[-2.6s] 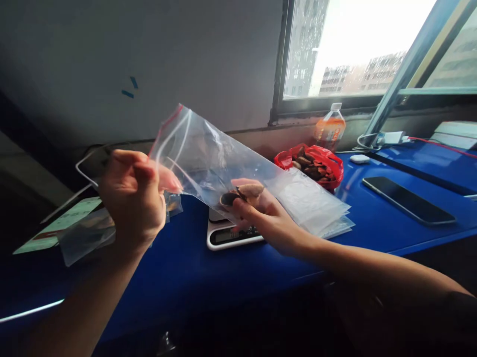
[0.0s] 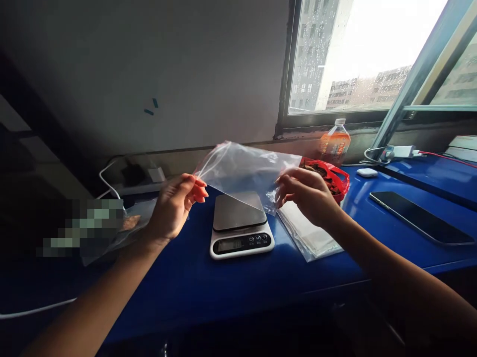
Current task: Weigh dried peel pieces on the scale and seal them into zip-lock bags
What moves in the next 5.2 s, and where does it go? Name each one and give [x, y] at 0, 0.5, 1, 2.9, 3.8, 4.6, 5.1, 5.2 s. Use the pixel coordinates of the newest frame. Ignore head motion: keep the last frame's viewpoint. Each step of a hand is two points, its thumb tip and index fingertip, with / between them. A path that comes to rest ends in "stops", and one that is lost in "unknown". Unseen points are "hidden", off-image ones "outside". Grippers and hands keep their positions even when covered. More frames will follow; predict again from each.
clear zip-lock bag: [247, 171] [226, 211] [247, 257] [308, 211] stops
clear zip-lock bag: hidden hidden [148, 218] [148, 220] [211, 238] [214, 243] [215, 246] [216, 249]
left hand: [196, 177]/[202, 186] [190, 184]/[190, 195] [240, 216]/[238, 223] [164, 201]/[156, 201] [215, 207]/[228, 204] [219, 213]/[235, 209] [225, 222]/[239, 216] [225, 227]/[235, 229]
right hand: [279, 177]/[275, 186] [295, 165]/[278, 174] [249, 223]/[238, 207] [307, 182]/[309, 180] [225, 232]/[229, 221] [231, 226]/[236, 207] [225, 239]/[235, 207] [227, 237]/[236, 203]

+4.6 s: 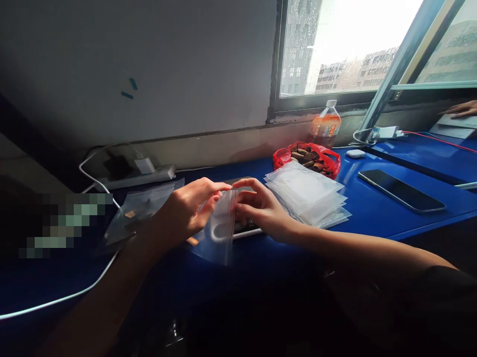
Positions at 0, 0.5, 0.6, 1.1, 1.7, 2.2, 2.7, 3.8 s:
clear zip-lock bag: [215, 228] [215, 231] [217, 233] [216, 233] [219, 229] [221, 210] [172, 170] [320, 119]
left hand: [217, 198]/[233, 193] [224, 207]/[237, 199] [224, 212]/[235, 212] [228, 220]/[231, 222] [227, 213]/[232, 216] [229, 229]/[235, 182] [141, 186]/[158, 140] [228, 202]/[225, 176]
right hand: [231, 210]/[234, 191] [226, 222]/[232, 191] [228, 220]/[233, 187] [234, 213]/[238, 187] [232, 223]/[229, 206] [225, 229]/[227, 186] [223, 198]/[214, 190] [326, 102]/[330, 109]

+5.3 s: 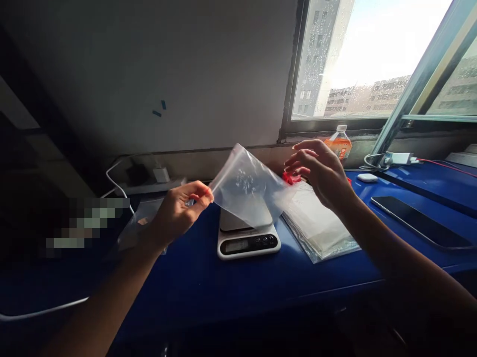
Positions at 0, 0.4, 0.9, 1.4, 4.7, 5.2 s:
clear zip-lock bag: [250, 186] [247, 195] [242, 205] [229, 215] [308, 204] [308, 204]
red plastic bag of dried peel: [297, 177] [297, 177] [297, 177] [297, 177] [323, 165] [305, 166]
left hand: [213, 198]/[212, 203] [219, 202]/[218, 206] [210, 197]/[210, 202] [203, 184]/[201, 184] [289, 129]/[288, 130] [275, 151]/[277, 139]
right hand: [295, 155]/[295, 153] [245, 186]/[241, 154] [219, 186]/[199, 185] [208, 180]/[183, 162] [374, 135]/[380, 128] unknown

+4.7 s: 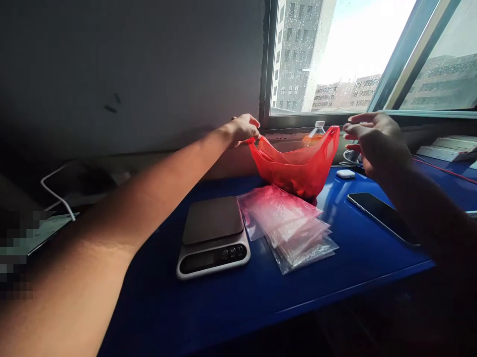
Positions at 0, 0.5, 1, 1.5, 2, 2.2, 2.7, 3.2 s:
clear zip-lock bag: hidden hidden [119, 231] [116, 234] [115, 235] [117, 236] [175, 268] [172, 289]
red plastic bag of dried peel: [296, 167] [277, 168] [277, 172] stops
left hand: [263, 127]/[262, 128] [249, 151]/[251, 138] [145, 205]/[140, 207] [141, 208]/[134, 207] [143, 207]/[134, 207] [139, 209]/[134, 211] [202, 233]/[207, 239] [205, 244]/[211, 249]

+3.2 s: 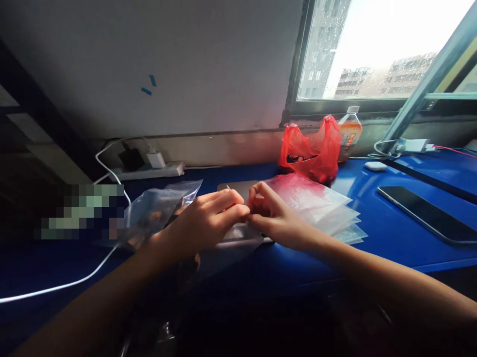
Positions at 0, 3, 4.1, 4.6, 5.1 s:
clear zip-lock bag: [218, 246] [354, 128] hidden hidden [308, 61]
left hand: [241, 214]/[246, 219] [209, 184]/[211, 190] [214, 191]/[215, 196] [215, 193]/[217, 198] [220, 192]/[225, 187]
right hand: [248, 222]/[253, 206] [375, 142]/[381, 139] unknown

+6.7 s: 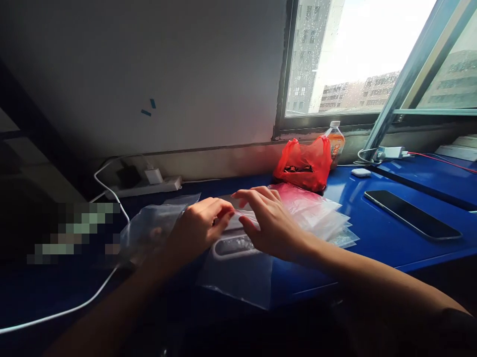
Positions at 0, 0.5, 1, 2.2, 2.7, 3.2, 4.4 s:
clear zip-lock bag: [240, 260] [242, 259] [216, 216] [293, 201] stops
clear zip-lock bag: [149, 230] [149, 230] [149, 230] [143, 239] [143, 242] [151, 245] [207, 272]
left hand: [229, 212]/[229, 217] [231, 206]/[234, 211] [181, 173]/[180, 175] [163, 210]/[166, 206] [162, 213]/[162, 211] [172, 207]/[171, 208] [226, 220]/[225, 223]
right hand: [246, 215]/[234, 201] [248, 213]/[234, 203] [267, 184]/[256, 175] [294, 175]/[298, 163] unknown

